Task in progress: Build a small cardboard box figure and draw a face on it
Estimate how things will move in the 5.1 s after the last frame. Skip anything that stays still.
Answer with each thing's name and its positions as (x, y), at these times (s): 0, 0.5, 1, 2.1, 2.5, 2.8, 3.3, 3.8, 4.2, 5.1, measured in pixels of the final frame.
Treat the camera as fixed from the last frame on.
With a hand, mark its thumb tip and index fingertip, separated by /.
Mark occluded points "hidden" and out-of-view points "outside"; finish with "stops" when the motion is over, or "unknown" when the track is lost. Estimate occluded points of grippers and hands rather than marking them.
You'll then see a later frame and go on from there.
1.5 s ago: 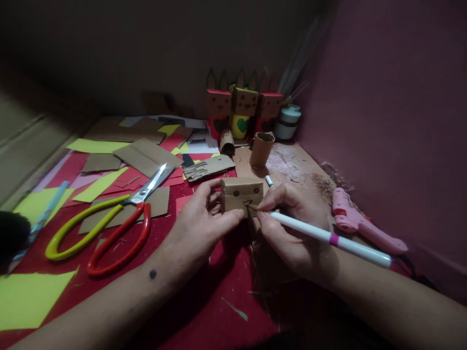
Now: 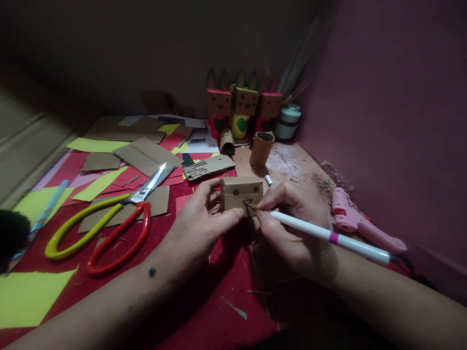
white marker cap: (371, 251) (367, 252) (369, 252) (378, 252) (375, 255) (374, 255) (374, 255) (380, 253) stops

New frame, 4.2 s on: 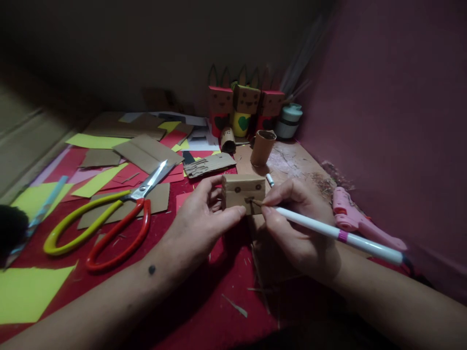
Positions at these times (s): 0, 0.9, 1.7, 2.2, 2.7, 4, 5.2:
small cardboard box with drawn face: (245, 194) (245, 194) (244, 194) (242, 194) (241, 192) (229, 192) (219, 179)
white dual-tip marker with brown and pink tips: (328, 230) (330, 232) (336, 218) (334, 221) (337, 225) (323, 228) (290, 168)
white marker cap: (383, 251) (385, 253) (395, 231) (390, 233) (392, 255) (373, 254) (301, 136)
left hand: (252, 207)/(238, 179) (253, 206)/(239, 178) (250, 201)/(241, 184) (251, 201)/(240, 182) (250, 199)/(227, 167) (247, 198)/(221, 166) (235, 189)/(212, 162)
right hand: (268, 206)/(270, 210) (266, 208)/(271, 212) (269, 205)/(278, 208) (267, 206)/(274, 208) (273, 197)/(278, 191) (267, 203)/(270, 201) (271, 168)/(268, 194)

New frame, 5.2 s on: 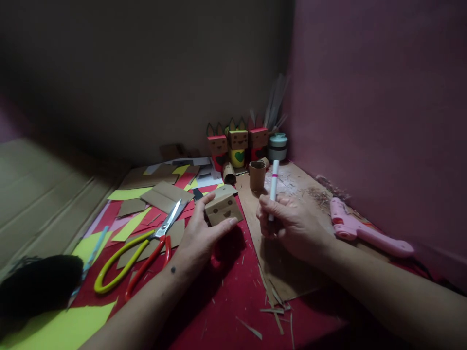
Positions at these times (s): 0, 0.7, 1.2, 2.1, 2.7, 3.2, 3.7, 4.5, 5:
small cardboard box with drawn face: (223, 209) (223, 210) (230, 212) (267, 225) (264, 223) (264, 223) (261, 215) (248, 219) (251, 226)
white dual-tip marker with brown and pink tips: (274, 192) (265, 199) (297, 187) (311, 193) (328, 230) (342, 203) (333, 199) (311, 233) (319, 257)
white marker cap: (276, 167) (260, 176) (266, 186) (281, 209) (283, 259) (232, 248) hidden hidden hidden
left hand: (237, 216)/(217, 195) (236, 218)/(220, 195) (241, 221)/(222, 195) (262, 227)/(245, 187) (289, 258)/(286, 287) (233, 253)/(231, 253) (255, 235)/(245, 197) (252, 237)/(230, 197) (257, 242)/(235, 200)
right hand: (258, 195)/(262, 216) (254, 202)/(248, 193) (296, 164)/(266, 171) (293, 180)/(283, 203) (297, 225)/(299, 257) (314, 197)/(313, 223) (307, 191)/(309, 214) (271, 235)/(275, 235) (266, 242)/(278, 250)

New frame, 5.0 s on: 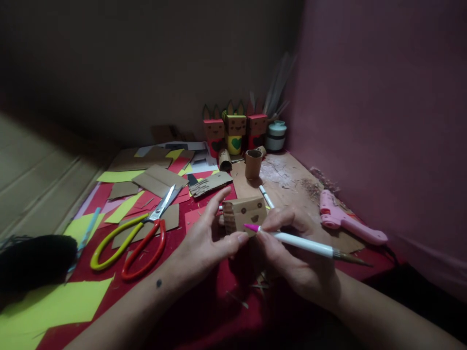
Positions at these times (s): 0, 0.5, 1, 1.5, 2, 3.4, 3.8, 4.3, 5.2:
white dual-tip marker with brown and pink tips: (305, 245) (306, 246) (309, 254) (310, 260) stops
left hand: (249, 230)/(230, 188) (251, 233)/(232, 191) (252, 235)/(235, 194) (251, 237)/(235, 197) (254, 234)/(236, 197) (256, 235)/(238, 199) stops
right hand: (258, 230)/(268, 238) (260, 233)/(268, 238) (263, 240)/(270, 243) (264, 240)/(271, 247) (267, 243)/(271, 254) (265, 238)/(271, 247) (265, 242)/(271, 252) (265, 239)/(270, 246) (263, 238)/(270, 247)

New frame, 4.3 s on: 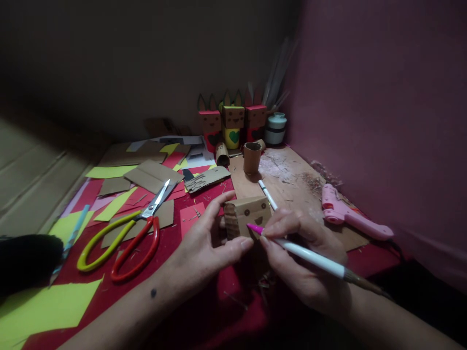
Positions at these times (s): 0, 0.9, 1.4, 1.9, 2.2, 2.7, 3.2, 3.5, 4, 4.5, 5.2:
white dual-tip marker with brown and pink tips: (314, 258) (315, 261) (319, 264) (315, 259) (318, 260) (317, 262) (320, 260) (321, 264) (319, 259) (323, 265) (324, 262)
right hand: (264, 237)/(271, 244) (263, 236)/(270, 246) (264, 240)/(273, 252) (265, 236)/(273, 245) (266, 236)/(273, 247) (265, 240)/(272, 251) (266, 237)/(274, 248) (265, 239)/(274, 253) (266, 236)/(273, 246) (267, 241)/(274, 253) (268, 239)/(275, 251)

